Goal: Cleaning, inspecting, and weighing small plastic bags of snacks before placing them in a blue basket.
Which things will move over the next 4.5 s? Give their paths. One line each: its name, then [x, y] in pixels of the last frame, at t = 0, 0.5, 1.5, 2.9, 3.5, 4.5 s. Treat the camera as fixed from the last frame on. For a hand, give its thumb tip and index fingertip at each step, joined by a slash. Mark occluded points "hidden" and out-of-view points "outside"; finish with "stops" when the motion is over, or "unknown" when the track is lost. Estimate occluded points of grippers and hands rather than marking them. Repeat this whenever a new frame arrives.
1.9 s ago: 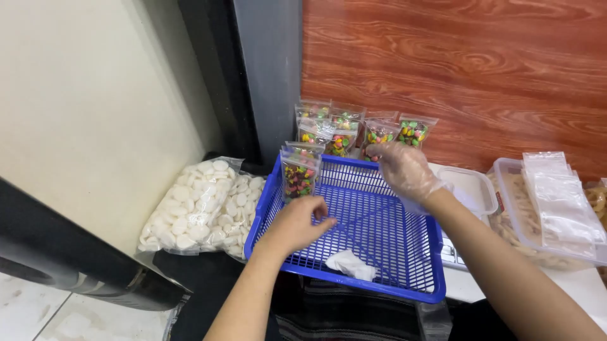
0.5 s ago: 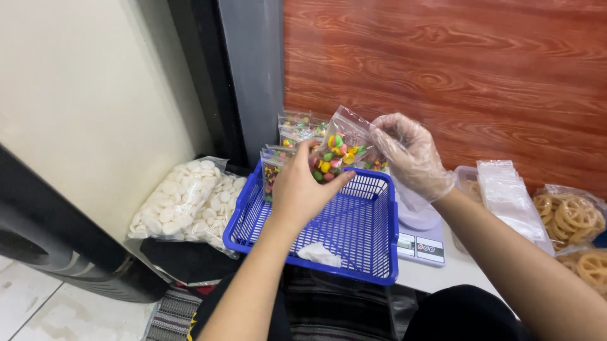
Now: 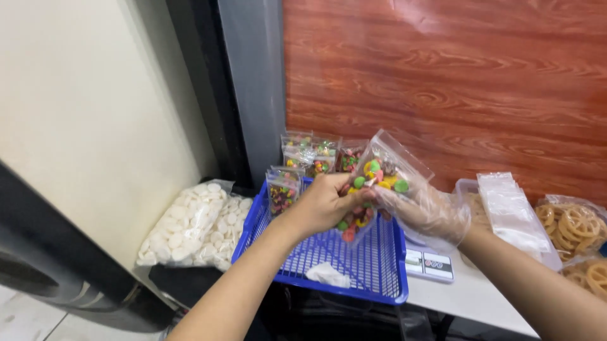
small zip bag of colorful snacks: [372, 189] [358, 223] [346, 232] [433, 165] [432, 202] [427, 213]
left hand: [379, 188]/[361, 206] [373, 203]/[364, 209] [370, 238]/[371, 214] [352, 232]/[347, 217] [338, 245]/[330, 226] [336, 253]/[332, 228]
right hand: [368, 189]/[363, 183] [374, 213]/[366, 227] [360, 221]/[359, 230] [464, 165]/[461, 162] [452, 199]/[449, 190] [446, 224]/[445, 205]

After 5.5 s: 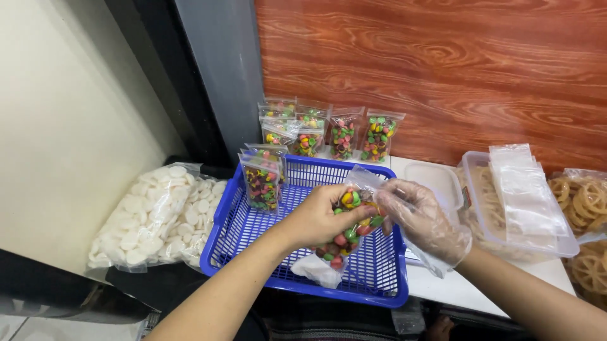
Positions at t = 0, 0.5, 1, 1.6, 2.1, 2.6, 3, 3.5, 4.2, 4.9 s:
small zip bag of colorful snacks: [351, 224] [340, 222] [317, 183] [310, 171] [336, 197] [332, 175] [332, 182] [331, 181] [338, 195] [346, 203]
crumpled white tissue: [317, 271] [317, 271] [314, 270] [332, 252] [365, 178] [329, 189] [324, 189] [322, 199] [348, 172] [355, 166]
left hand: [383, 213]/[360, 223] [346, 183]/[342, 210] [327, 154]/[318, 174] [323, 155]/[311, 142] [335, 181]/[332, 171] [324, 154]/[328, 140] [298, 146]/[331, 153] [285, 143]/[328, 156] [324, 153]/[354, 160] [364, 202]/[359, 153]
right hand: [384, 195]/[377, 201] [354, 206]/[345, 196] [321, 274]/[316, 257] [339, 261]/[329, 255] [363, 187]/[366, 185] [340, 202]/[328, 193] [330, 237]/[321, 185] [331, 251]/[319, 194] [340, 206]/[337, 160] [356, 179]/[356, 161]

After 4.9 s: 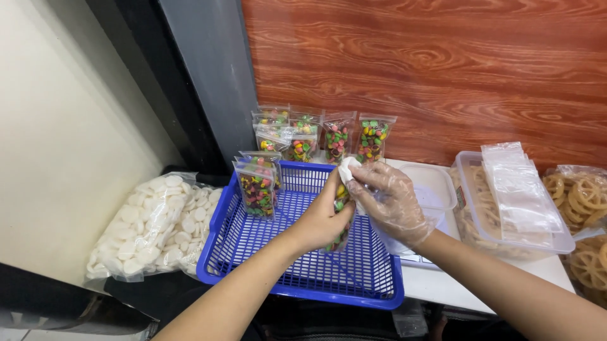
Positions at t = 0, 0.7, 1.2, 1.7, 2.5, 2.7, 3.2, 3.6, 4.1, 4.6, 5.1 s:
small zip bag of colorful snacks: [340, 207] [329, 192] [315, 185] [316, 195] [323, 210] [325, 192] [325, 208] [326, 200] [334, 202] [296, 173] [313, 174]
crumpled white tissue: [348, 170] [339, 188] [315, 233] [331, 200] [334, 182] [311, 232] [329, 193] [319, 210] [351, 159] [317, 222] [362, 188]
left hand: [357, 205]/[350, 157] [327, 166]/[331, 151] [308, 160]/[319, 159] [308, 164]/[320, 164] [291, 148]/[342, 170] [283, 151]/[339, 169] [294, 147]/[347, 169] [296, 149]/[345, 163] [334, 164]/[345, 156] [286, 140]/[291, 144] [303, 155]/[301, 151]
right hand: [349, 183]/[348, 165] [344, 204]/[336, 193] [326, 242]/[316, 238] [339, 214]/[331, 209] [337, 198]/[336, 190] [318, 243]/[313, 240] [335, 210]/[328, 199] [324, 221]/[316, 215] [351, 173]/[347, 160] [327, 231]/[317, 229] [361, 178]/[357, 172]

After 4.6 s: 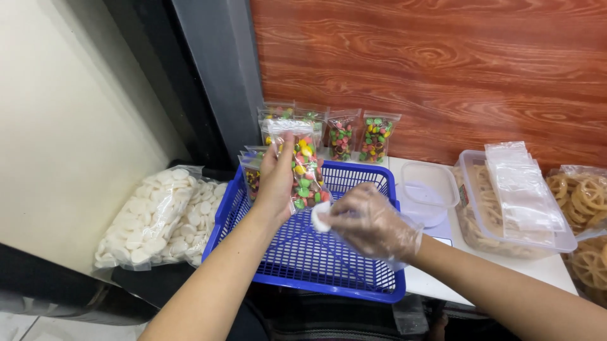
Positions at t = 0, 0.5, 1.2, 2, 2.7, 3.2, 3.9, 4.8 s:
small zip bag of colorful snacks: [302, 168] [317, 170] [320, 170] [327, 180] [334, 194] [331, 195] [333, 199] [303, 166]
crumpled white tissue: [322, 217] [366, 184] [314, 220] [308, 230] [331, 200] [332, 200] [354, 165] [323, 232]
left hand: [292, 134]/[297, 139] [308, 150]/[306, 147] [313, 146]/[321, 143] [322, 152]/[350, 172] [313, 148]/[353, 168] [317, 149]/[353, 165] [337, 162]/[348, 163] [317, 146]/[317, 143]
right hand: [330, 225]/[321, 223] [365, 174]/[361, 168] [331, 211]/[323, 194] [325, 232]/[303, 231] [338, 215]/[328, 204] [343, 212]/[330, 204] [355, 182]/[350, 165] [333, 241]/[323, 240]

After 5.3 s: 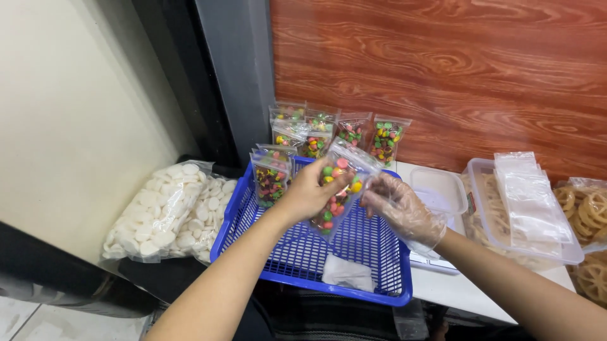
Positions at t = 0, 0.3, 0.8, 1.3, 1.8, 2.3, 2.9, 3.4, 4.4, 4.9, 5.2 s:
small zip bag of colorful snacks: [339, 188] [362, 200] [368, 206] [369, 203] [359, 212] [351, 213] [349, 213] [359, 187] [378, 180] [377, 179] [374, 175]
left hand: [356, 171]/[343, 175] [358, 174]/[359, 195] [382, 190]/[372, 198] [359, 184]/[363, 182] [360, 167]/[356, 178] [364, 175]/[359, 182] [359, 170]/[361, 178] [365, 181]/[352, 202] [366, 176]/[356, 201] [366, 185]/[352, 211] [361, 194]/[347, 213]
right hand: [365, 195]/[362, 191] [347, 213]/[347, 200] [362, 201]/[361, 211] [362, 192]/[362, 198] [368, 194]/[369, 211] [371, 186]/[360, 197] [371, 184]/[376, 204] [360, 201]/[363, 206] [349, 202]/[358, 213] [344, 216]/[347, 222] [372, 188]/[364, 203]

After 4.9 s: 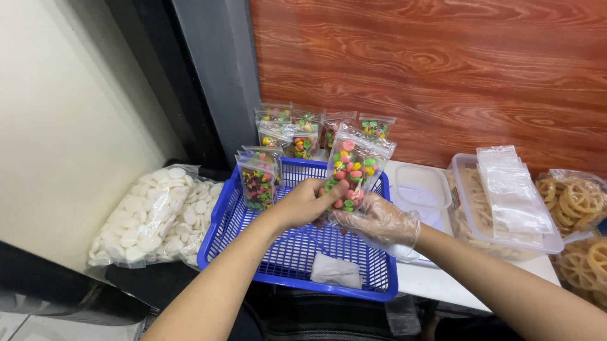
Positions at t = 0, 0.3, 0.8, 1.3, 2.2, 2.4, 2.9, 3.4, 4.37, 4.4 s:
small zip bag of colorful snacks: [353, 177] [351, 173] [331, 202] [314, 202] [284, 170] [285, 170] [299, 166] stops
small zip bag of colorful snacks: [374, 130] [374, 130] [374, 130] [374, 130] [374, 130] [374, 130] [366, 138] [374, 125] [357, 208] [357, 209]
left hand: [347, 183]/[336, 210] [344, 193]/[331, 213] [347, 199]/[340, 200] [295, 167]/[281, 169] [261, 195]/[257, 143] [267, 198]/[258, 141] [313, 186]/[310, 161] [325, 188]/[325, 165] [376, 206]/[360, 206] [376, 207]/[359, 208]
right hand: [328, 216]/[331, 221] [354, 187]/[347, 202] [333, 207]/[335, 206] [341, 180]/[342, 176] [303, 157]/[298, 145] [305, 158]/[303, 141] [373, 130]/[378, 112] [385, 111]/[388, 106] [381, 192]/[373, 190] [382, 191]/[373, 192]

